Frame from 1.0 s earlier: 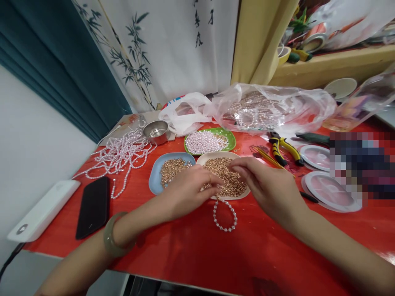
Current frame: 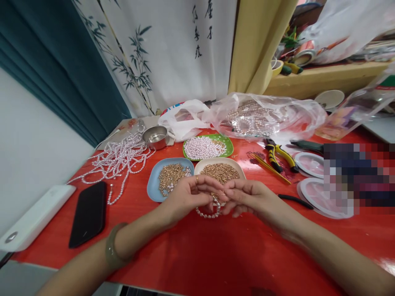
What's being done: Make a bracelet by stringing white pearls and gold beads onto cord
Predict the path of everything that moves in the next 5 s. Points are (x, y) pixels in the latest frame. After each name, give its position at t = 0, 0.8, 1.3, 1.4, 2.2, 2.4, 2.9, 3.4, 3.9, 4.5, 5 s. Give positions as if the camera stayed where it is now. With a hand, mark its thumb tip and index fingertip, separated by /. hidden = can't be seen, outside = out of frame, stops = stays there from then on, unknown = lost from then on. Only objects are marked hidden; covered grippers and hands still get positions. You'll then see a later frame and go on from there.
white pearl and gold bead bracelet: (209, 206) (199, 212) (192, 215) (192, 216) (195, 214) (196, 214) hidden hidden hidden hidden (199, 210)
black-handled needle-nose pliers: (291, 200) (291, 200) (291, 200) (291, 200) (291, 200) (291, 200) (291, 200) (291, 200) (291, 200) (291, 200) (270, 205)
left hand: (213, 201)/(222, 190) (222, 216)/(220, 220) (215, 198)/(220, 200) (215, 196)/(220, 198) (216, 199)/(221, 198) (216, 199)/(220, 198) (215, 200)/(224, 200) (219, 205)/(227, 196) (223, 215)/(231, 207) (216, 205)/(225, 200) (212, 197)/(218, 194)
right hand: (223, 190)/(224, 197) (222, 195)/(225, 200) (229, 192)/(231, 193) (227, 196)/(232, 197) (220, 204)/(227, 206) (220, 205)/(228, 208) (218, 202)/(225, 204) (222, 199)/(230, 200) (220, 210)/(229, 208) (226, 207)/(231, 211) (267, 218)/(268, 196)

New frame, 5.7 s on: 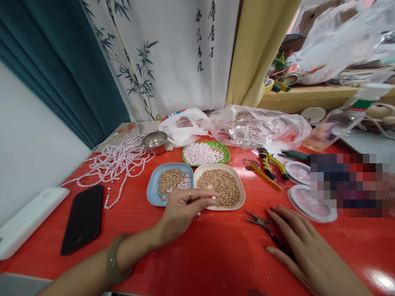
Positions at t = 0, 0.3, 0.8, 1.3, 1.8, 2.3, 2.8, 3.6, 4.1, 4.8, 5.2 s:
white pearl and gold bead bracelet: (198, 214) (197, 212) (196, 207) (196, 209) (195, 211) (195, 213) (198, 209) (200, 207) (201, 207) hidden hidden
black-handled needle-nose pliers: (270, 231) (281, 220) (234, 195) (237, 201) (237, 203) (233, 199) (243, 206) (241, 214) (243, 207) (242, 212) (241, 215)
left hand: (212, 199)/(217, 197) (210, 195)/(214, 191) (210, 192)/(213, 187) (209, 193)/(215, 189) (210, 194)/(214, 191) (210, 193)/(213, 196) (211, 190)/(215, 186) (211, 196)/(220, 191) (211, 195)/(213, 192) (214, 200)/(218, 198) (214, 201)/(218, 199)
right hand: (267, 246)/(268, 214) (279, 222)/(278, 216) (233, 199)/(221, 192) (231, 207)/(216, 191) (232, 209)/(214, 192) (238, 201)/(230, 187) (239, 208)/(229, 202) (238, 215)/(238, 231) (241, 213)/(241, 227) unknown

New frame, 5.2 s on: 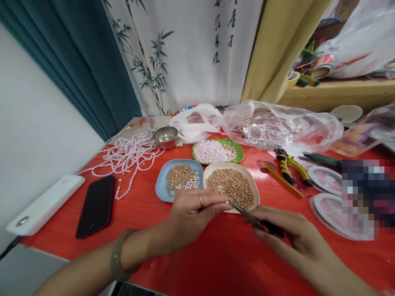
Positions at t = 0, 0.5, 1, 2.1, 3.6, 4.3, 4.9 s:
right hand: (254, 226)/(243, 230) (255, 226)/(238, 222) (256, 226)/(238, 221) (262, 229)/(247, 218) (263, 218)/(246, 205) (261, 219)/(247, 208) (260, 220)/(245, 210)

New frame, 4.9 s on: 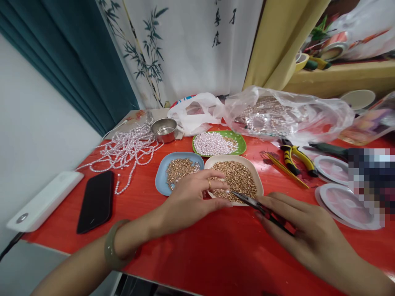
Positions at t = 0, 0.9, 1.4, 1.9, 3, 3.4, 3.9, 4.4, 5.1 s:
left hand: (230, 202)/(231, 192) (232, 193)/(230, 202) (232, 195)/(227, 199) (228, 199)/(230, 199) (227, 193)/(228, 189) (225, 193)/(230, 191) stops
right hand: (265, 213)/(249, 204) (257, 216)/(245, 217) (255, 216)/(249, 223) (254, 219)/(248, 228) (252, 218)/(238, 218) (256, 217)/(237, 208) (255, 218)/(235, 208) (255, 219)/(234, 208) (254, 219)/(237, 216)

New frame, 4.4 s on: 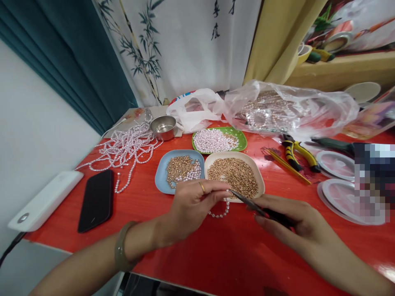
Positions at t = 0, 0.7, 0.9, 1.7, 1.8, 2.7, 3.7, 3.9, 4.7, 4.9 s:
white pearl and gold bead bracelet: (219, 209) (219, 209) (219, 210) hidden hidden (225, 209) (219, 206) (220, 206) (254, 219) (255, 211)
black-handled needle-nose pliers: (262, 211) (261, 212) (262, 211) (261, 214) (261, 214) (258, 212) (258, 207) (258, 207) (269, 199) (266, 195)
left hand: (227, 191)/(231, 190) (226, 192)/(230, 190) (228, 191)/(226, 186) (229, 190)/(229, 200) (228, 191)/(229, 200) (228, 188)/(226, 196) (230, 186)/(230, 184) (229, 189)/(226, 182) (235, 200)/(231, 200) (235, 195)/(235, 203)
right hand: (256, 216)/(235, 205) (256, 216)/(238, 213) (257, 216)/(239, 210) (256, 218)/(245, 224) (255, 218)/(246, 224) (250, 216)/(240, 219) (248, 210)/(238, 211) (248, 211)/(241, 218) (271, 215)/(257, 211) (261, 203)/(249, 201)

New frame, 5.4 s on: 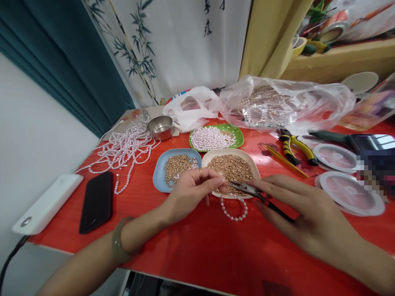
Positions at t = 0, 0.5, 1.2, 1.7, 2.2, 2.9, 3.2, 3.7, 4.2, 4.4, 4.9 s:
white pearl and gold bead bracelet: (234, 208) (234, 208) (234, 208) (234, 207) (233, 211) (231, 212) (230, 213) (230, 213) (236, 214) (236, 214) (234, 217)
black-handled needle-nose pliers: (262, 196) (260, 198) (259, 198) (258, 198) (259, 202) (259, 203) (259, 205) (260, 205) (263, 204) (263, 206) (263, 212)
left hand: (223, 178)/(225, 184) (224, 180)/(225, 186) (225, 181)/(227, 186) (229, 187)/(229, 185) (228, 191)/(228, 190) (227, 194)/(231, 193) (228, 196)/(232, 196) (228, 196)/(231, 196) (225, 191)/(233, 189) (226, 192)/(233, 190) (222, 199)/(233, 200)
right hand: (263, 200)/(244, 183) (261, 201)/(246, 186) (260, 200)/(245, 187) (263, 200)/(249, 189) (262, 204)/(249, 194) (268, 207)/(252, 196) (269, 206)/(254, 198) (269, 206)/(256, 199) (268, 206)/(245, 201) (266, 208)/(243, 203) (267, 213)/(240, 206)

